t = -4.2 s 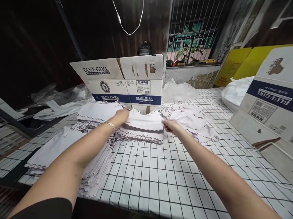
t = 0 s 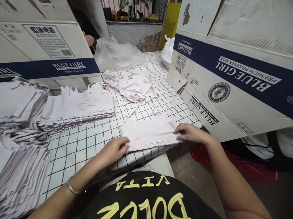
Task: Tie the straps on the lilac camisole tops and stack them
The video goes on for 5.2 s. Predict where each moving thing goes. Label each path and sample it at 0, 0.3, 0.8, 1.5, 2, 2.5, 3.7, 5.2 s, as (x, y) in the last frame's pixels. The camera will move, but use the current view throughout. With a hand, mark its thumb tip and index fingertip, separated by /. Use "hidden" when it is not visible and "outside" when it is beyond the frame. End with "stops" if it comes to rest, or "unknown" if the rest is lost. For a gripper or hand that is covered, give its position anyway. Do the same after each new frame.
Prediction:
lilac camisole top: (150, 133) (147, 135) (149, 133) (147, 136) (146, 138) (145, 138) (142, 138) (147, 138)
left hand: (129, 144)/(131, 143) (137, 144)/(139, 139) (137, 145)/(139, 141) (134, 124)/(135, 124) (131, 121)/(131, 124) (137, 123)/(135, 123) (133, 121)/(131, 124) (139, 129)/(139, 130)
right hand: (176, 135)/(174, 133) (140, 116)/(136, 114) (125, 101)/(127, 99) (147, 149)/(145, 148) (144, 126)/(144, 126) (134, 118)/(137, 117) (136, 118)/(138, 122) (139, 126)/(140, 126)

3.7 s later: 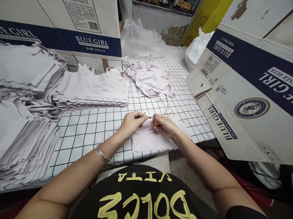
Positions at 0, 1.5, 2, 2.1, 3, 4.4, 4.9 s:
lilac camisole top: (156, 137) (157, 137) (156, 136) (157, 136) (158, 137) (166, 140) (163, 139)
left hand: (150, 117)/(146, 120) (151, 126)/(149, 127) (148, 128)/(148, 126) (149, 138)/(152, 129) (152, 128)/(150, 128) (198, 107)/(206, 108) (198, 103)/(204, 105)
right hand: (153, 114)/(152, 119) (152, 123)/(153, 123) (151, 124)/(155, 122) (150, 119)/(154, 114) (172, 120)/(172, 119) (204, 113)/(193, 114) (202, 110)/(199, 109)

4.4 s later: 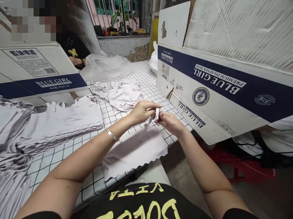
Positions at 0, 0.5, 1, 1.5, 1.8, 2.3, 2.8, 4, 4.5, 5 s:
lilac camisole top: (136, 149) (133, 149) (134, 148) (134, 151) (133, 151) (133, 152) (133, 152) (101, 152) (52, 110) (70, 114)
left hand: (156, 110)/(163, 108) (155, 106)/(161, 106) (143, 136)/(139, 136) (145, 139)/(143, 140) (145, 139)/(144, 140) (145, 138)/(143, 142) (145, 139)/(144, 142) (61, 151)/(61, 148) unknown
right hand: (160, 114)/(155, 116) (156, 112)/(157, 112) (149, 121)/(150, 120) (143, 133)/(144, 132) (142, 134)/(144, 133) (141, 136)/(143, 135) (147, 135)/(147, 138) (149, 121)/(153, 114) (91, 101)/(94, 95) (94, 115)/(95, 114)

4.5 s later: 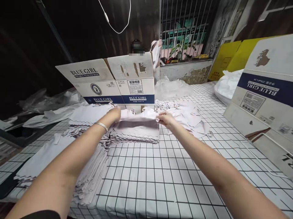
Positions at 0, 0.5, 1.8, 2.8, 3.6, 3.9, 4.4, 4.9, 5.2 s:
lilac camisole top: (137, 119) (147, 123) (142, 132) stops
lilac camisole top: hidden hidden (201, 156) (205, 183) (196, 178) (190, 171) (180, 163) (207, 121) (221, 95)
right hand: (157, 117)/(161, 113) (154, 129)/(155, 128) (248, 158)/(247, 155) unknown

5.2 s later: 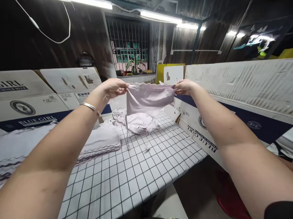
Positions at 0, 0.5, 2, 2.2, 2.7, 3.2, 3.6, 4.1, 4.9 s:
lilac camisole top: (149, 99) (155, 111) (152, 163) (151, 164) (148, 163) (148, 163) (139, 161) (145, 167) (144, 167)
right hand: (172, 90)/(174, 87) (172, 92)/(171, 90) (179, 164)/(175, 159) (166, 156)/(164, 152) (141, 144)/(144, 146) (128, 124)/(127, 125) (137, 166)/(133, 157) (134, 166)/(137, 166) (142, 151)/(145, 148)

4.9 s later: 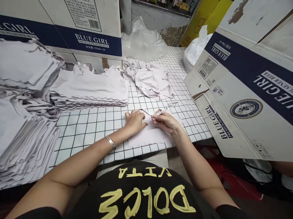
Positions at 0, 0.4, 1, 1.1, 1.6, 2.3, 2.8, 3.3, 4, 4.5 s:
lilac camisole top: (151, 131) (153, 131) (153, 132) (153, 132) (153, 131) (150, 131) (152, 129) (163, 133) (156, 131) (155, 133)
left hand: (148, 123)/(144, 121) (149, 122)/(146, 123) (149, 121)/(144, 124) (149, 121)/(144, 124) (148, 155)/(150, 138) (171, 106)/(166, 104) (182, 80)/(183, 81) (194, 104)/(199, 103) (166, 127)/(161, 123) (163, 127)/(160, 125)

